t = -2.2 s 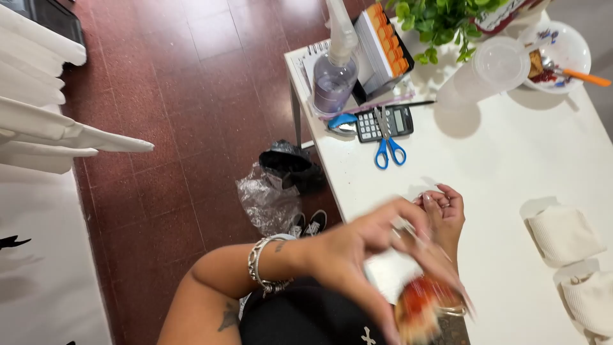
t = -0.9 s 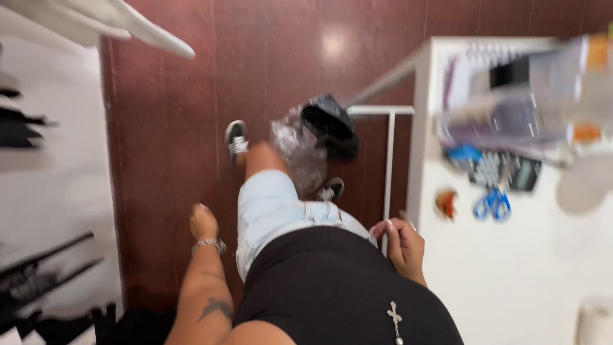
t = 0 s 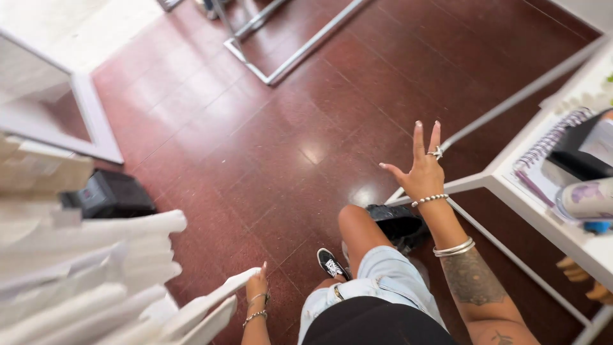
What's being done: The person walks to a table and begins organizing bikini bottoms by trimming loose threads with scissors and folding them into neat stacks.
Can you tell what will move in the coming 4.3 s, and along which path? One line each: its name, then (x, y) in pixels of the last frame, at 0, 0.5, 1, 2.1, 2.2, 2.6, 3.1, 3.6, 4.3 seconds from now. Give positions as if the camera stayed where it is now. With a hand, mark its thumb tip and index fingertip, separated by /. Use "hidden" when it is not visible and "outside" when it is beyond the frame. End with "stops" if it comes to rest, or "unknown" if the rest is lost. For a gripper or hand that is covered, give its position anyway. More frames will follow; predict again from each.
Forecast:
left hand: (266, 261)/(264, 283) (269, 198)/(253, 212) (353, 62)/(332, 61) (554, 2)/(524, 6) (551, 4)/(528, 12) (568, 22)/(542, 20) outside/(595, 19) (598, 31)/(577, 23) (598, 32)/(577, 23)
right hand: (383, 166)/(419, 122) (396, 124)/(426, 81) (454, 52)/(501, 28) outside outside outside outside outside outside

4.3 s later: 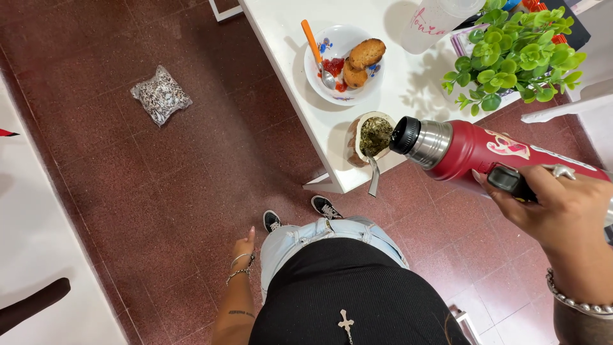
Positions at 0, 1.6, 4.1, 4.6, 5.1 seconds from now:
red steel thermos: (484, 156) (466, 158) (463, 72) stops
right hand: (487, 183)/(532, 197) (480, 172)/(510, 178) unknown

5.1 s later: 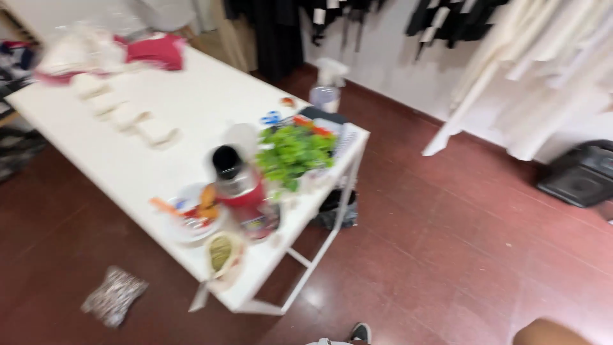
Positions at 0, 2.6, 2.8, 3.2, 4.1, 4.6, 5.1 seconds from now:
red bikini bottom: (156, 52) (156, 52) (156, 52) (153, 55) (152, 60) (166, 47) (176, 62)
left hand: (264, 326)/(265, 313) (313, 121)/(307, 136) (294, 113)/(291, 128) (171, 36)/(172, 43) (151, 46)/(147, 53) (172, 44)/(171, 42) (187, 46)/(188, 49)
right hand: outside/(393, 307) outside outside (167, 28)/(154, 26) (155, 36)/(149, 36) (156, 14)/(157, 16) (141, 25)/(141, 26)

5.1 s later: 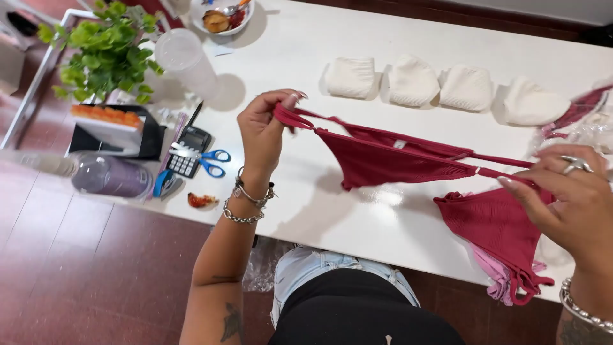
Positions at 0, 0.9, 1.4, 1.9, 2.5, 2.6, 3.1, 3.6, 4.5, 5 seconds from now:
red bikini bottom: (388, 161) (388, 186) (388, 171) (366, 149) (369, 158) (368, 152) (373, 157) (370, 173) (388, 187) (441, 163)
left hand: (292, 99)/(292, 100) (301, 176)/(290, 157) (297, 144)/(302, 138) (296, 156)/(294, 154) (355, 181)/(351, 178) (372, 179)/(370, 171) (382, 178)/(381, 170) (368, 194)/(369, 167) (365, 151)/(369, 166) (384, 187)/(377, 163)
right hand: (510, 179)/(515, 185) (506, 189)/(521, 159) (503, 154)/(505, 146) (475, 172)/(475, 163) (386, 165)/(384, 157) (371, 157)/(366, 151) (368, 128)/(380, 114) (384, 182)/(375, 173) (399, 166)/(393, 180) (453, 159)/(448, 146)

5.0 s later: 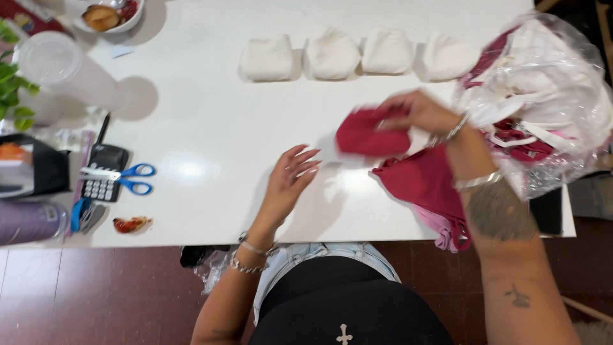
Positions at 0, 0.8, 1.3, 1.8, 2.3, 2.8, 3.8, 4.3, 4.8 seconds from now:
red bikini bottom: (372, 133) (431, 102) stops
red bikini bottom: (423, 182) (423, 182) (461, 186) (455, 177) (441, 179) (394, 172) (283, 150) (277, 155) (287, 140)
left hand: (315, 170)/(305, 146) (338, 181)/(339, 174) (462, 178)/(474, 173) (432, 165)/(423, 166) (381, 142)/(368, 137) (302, 141)/(278, 146) (224, 200)/(222, 190) (251, 192)/(247, 178) (308, 173)/(306, 158)
right hand: (381, 127)/(375, 115) (483, 106)/(484, 103) (462, 188)/(458, 184) (456, 211)/(457, 222) (456, 233)/(461, 227) (447, 216)/(469, 215) (365, 165)/(362, 163) (325, 163)/(326, 152) (287, 140)/(286, 143)

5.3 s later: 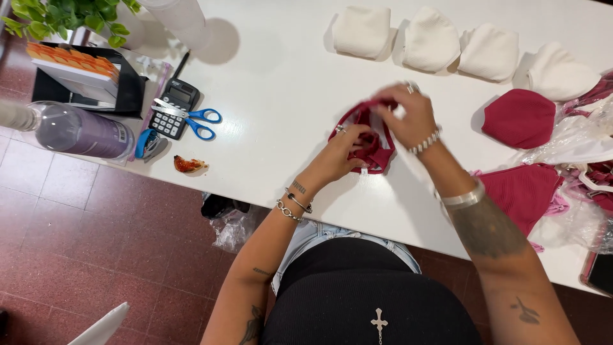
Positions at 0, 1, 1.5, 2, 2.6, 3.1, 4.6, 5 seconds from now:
red bikini bottom: (367, 137) (365, 136) (446, 115) (478, 104) (455, 113) (461, 103) (484, 107) (484, 107)
red bikini bottom: (522, 196) (522, 196) (522, 196) (522, 196) (522, 196) (522, 196) (512, 211) (515, 216)
folded white bikini bottom: (560, 73) (560, 73) (560, 73) (555, 70) (534, 72) (522, 76) stops
left hand: (366, 164)/(371, 129) (352, 143)/(334, 126) (366, 164)/(349, 145) (487, 91)/(491, 67) (480, 76)/(491, 59) (492, 130)/(506, 103) (489, 207)/(507, 192) (485, 195)/(468, 168)
right hand: (374, 108)/(370, 100) (372, 151)/(372, 141) (449, 96)/(443, 93) (538, 84)/(560, 53) (540, 89)/(545, 65) (579, 150)/(580, 137) (511, 241)/(516, 237) (530, 255)/(537, 263)

